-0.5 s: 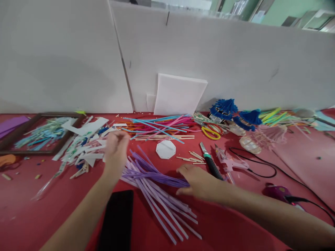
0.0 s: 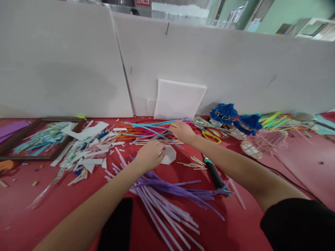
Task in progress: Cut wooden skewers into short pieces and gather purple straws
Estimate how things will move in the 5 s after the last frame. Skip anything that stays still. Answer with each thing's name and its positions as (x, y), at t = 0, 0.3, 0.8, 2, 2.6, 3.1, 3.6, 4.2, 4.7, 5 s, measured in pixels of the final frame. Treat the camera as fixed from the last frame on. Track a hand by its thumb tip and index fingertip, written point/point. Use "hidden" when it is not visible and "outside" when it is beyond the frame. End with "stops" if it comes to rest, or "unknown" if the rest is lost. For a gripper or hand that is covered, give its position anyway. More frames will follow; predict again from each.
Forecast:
bunch of dark purple pipe cleaners: (170, 188) (170, 188) (170, 188) (170, 188) (170, 188) (170, 183) (170, 175) (157, 196) (161, 206) (160, 207)
bunch of multicolored pipe cleaners: (158, 130) (158, 130) (159, 129) (155, 124) (160, 122) stops
bunch of long wooden skewers: (167, 142) (167, 142) (167, 142) (163, 139) (163, 131) stops
left hand: (164, 152)/(165, 150) (158, 142)/(162, 134) (157, 136)/(160, 131) (156, 140)/(159, 139) (156, 130)/(158, 132) (150, 152)/(153, 153) (166, 162)/(167, 159) (164, 170)/(167, 177) (174, 180)/(172, 179) (171, 177)/(169, 181)
right hand: (171, 131)/(169, 133) (165, 136)/(165, 129) (171, 136)/(166, 129) (167, 121)/(167, 118) (173, 122)/(168, 122) (172, 191)/(167, 182) (160, 179)/(161, 180) (175, 176)/(173, 176) (174, 176)/(173, 182) (169, 191)/(171, 187)

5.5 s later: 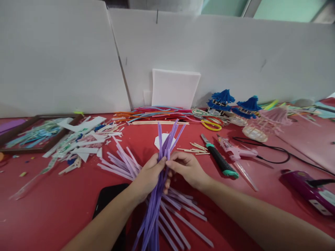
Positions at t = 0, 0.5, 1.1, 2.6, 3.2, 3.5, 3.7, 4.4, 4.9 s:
bunch of dark purple pipe cleaners: (158, 187) (158, 187) (156, 190) (152, 205) (154, 200) (161, 196) (159, 186) (135, 134) (160, 125)
left hand: (169, 157)/(166, 163) (170, 158)/(168, 163) (169, 158)/(168, 163) (174, 163)/(176, 170) (160, 147)/(163, 156) (138, 139)/(140, 143) (128, 136)/(129, 143) (82, 125)/(79, 133) (89, 129)/(86, 131)
right hand: (167, 162)/(169, 166) (169, 156)/(168, 158) (169, 157)/(170, 155) (181, 145)/(175, 146) (178, 150)/(174, 150) (155, 189)/(152, 204) (158, 184)/(164, 199) (164, 132)/(167, 131) (170, 130)/(170, 121)

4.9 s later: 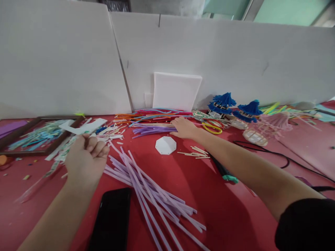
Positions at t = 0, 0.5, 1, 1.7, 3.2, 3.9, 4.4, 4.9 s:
bunch of dark purple pipe cleaners: (161, 129) (167, 138) stops
bunch of light lilac pipe cleaners: (149, 189) (152, 196) (179, 178) (156, 206) (164, 201) (164, 204) stops
left hand: (92, 135)/(89, 139) (102, 141)/(100, 144) (165, 184)/(162, 194) (173, 172)/(178, 181) (175, 171)/(173, 173) (179, 175)/(177, 179) (174, 170)/(172, 170) (179, 175)/(176, 169)
right hand: (172, 133)/(171, 124) (134, 210)/(141, 168) (169, 177)/(171, 183) (184, 152)/(181, 151) (167, 180)/(174, 186) (174, 170)/(175, 169) (182, 154)/(181, 160) (175, 165)/(179, 167)

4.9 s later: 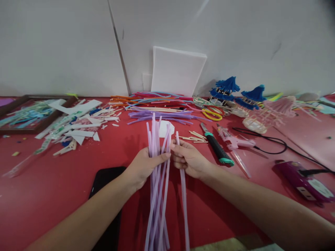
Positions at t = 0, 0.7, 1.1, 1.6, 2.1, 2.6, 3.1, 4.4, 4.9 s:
bunch of light lilac pipe cleaners: (158, 183) (159, 182) (157, 183) (160, 183) (164, 183) (169, 183) (171, 182) (176, 181) (177, 182)
left hand: (173, 154)/(171, 150) (175, 155)/(174, 151) (172, 149)/(171, 157) (171, 151)/(174, 160) (169, 148)/(170, 160) (171, 149)/(176, 161) (175, 152)/(179, 165) (172, 148)/(173, 169) (172, 150)/(176, 168)
right hand: (170, 145)/(174, 147) (170, 144)/(174, 149) (177, 136)/(175, 140) (171, 144)/(177, 153) (178, 135)/(177, 142) (175, 141)/(174, 149) (173, 140)/(176, 151) (179, 136)/(178, 147) (174, 138)/(171, 148)

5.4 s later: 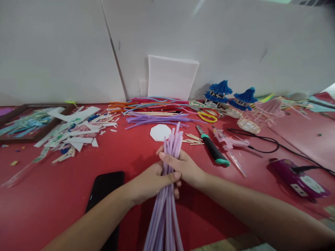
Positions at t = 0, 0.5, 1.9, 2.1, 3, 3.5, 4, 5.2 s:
bunch of dark purple pipe cleaners: (160, 120) (160, 120) (160, 120) (160, 120) (160, 120) (160, 120) (160, 120) (160, 146)
bunch of light lilac pipe cleaners: (167, 187) (155, 187) (150, 186) (150, 177) (161, 96) (169, 95) (169, 102) (173, 103)
left hand: (185, 173)/(179, 175) (170, 155)/(176, 164) (162, 146)/(159, 160) (145, 136)/(144, 153) (142, 135)/(138, 133) (148, 141)/(148, 140) (151, 140)/(151, 143) (137, 134)/(144, 134)
right hand: (161, 154)/(160, 154) (181, 133)/(179, 130) (176, 139)/(172, 135) (162, 157)/(156, 156) (164, 99)/(163, 98) (170, 101)/(172, 94) (172, 106)/(171, 103) (144, 139)/(146, 144)

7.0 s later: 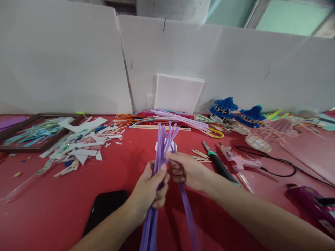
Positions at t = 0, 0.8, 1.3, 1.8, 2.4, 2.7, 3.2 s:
left hand: (164, 161)/(160, 167) (167, 166)/(168, 166) (164, 163)/(162, 170) (171, 169)/(166, 167) (167, 165)/(163, 170) (172, 170)/(165, 172) (164, 162)/(160, 168)
right hand: (165, 156)/(171, 164) (164, 162)/(165, 167) (179, 142)/(173, 146) (165, 160)/(165, 164) (166, 157)/(169, 163) (162, 163)/(165, 166) (170, 154)/(170, 164)

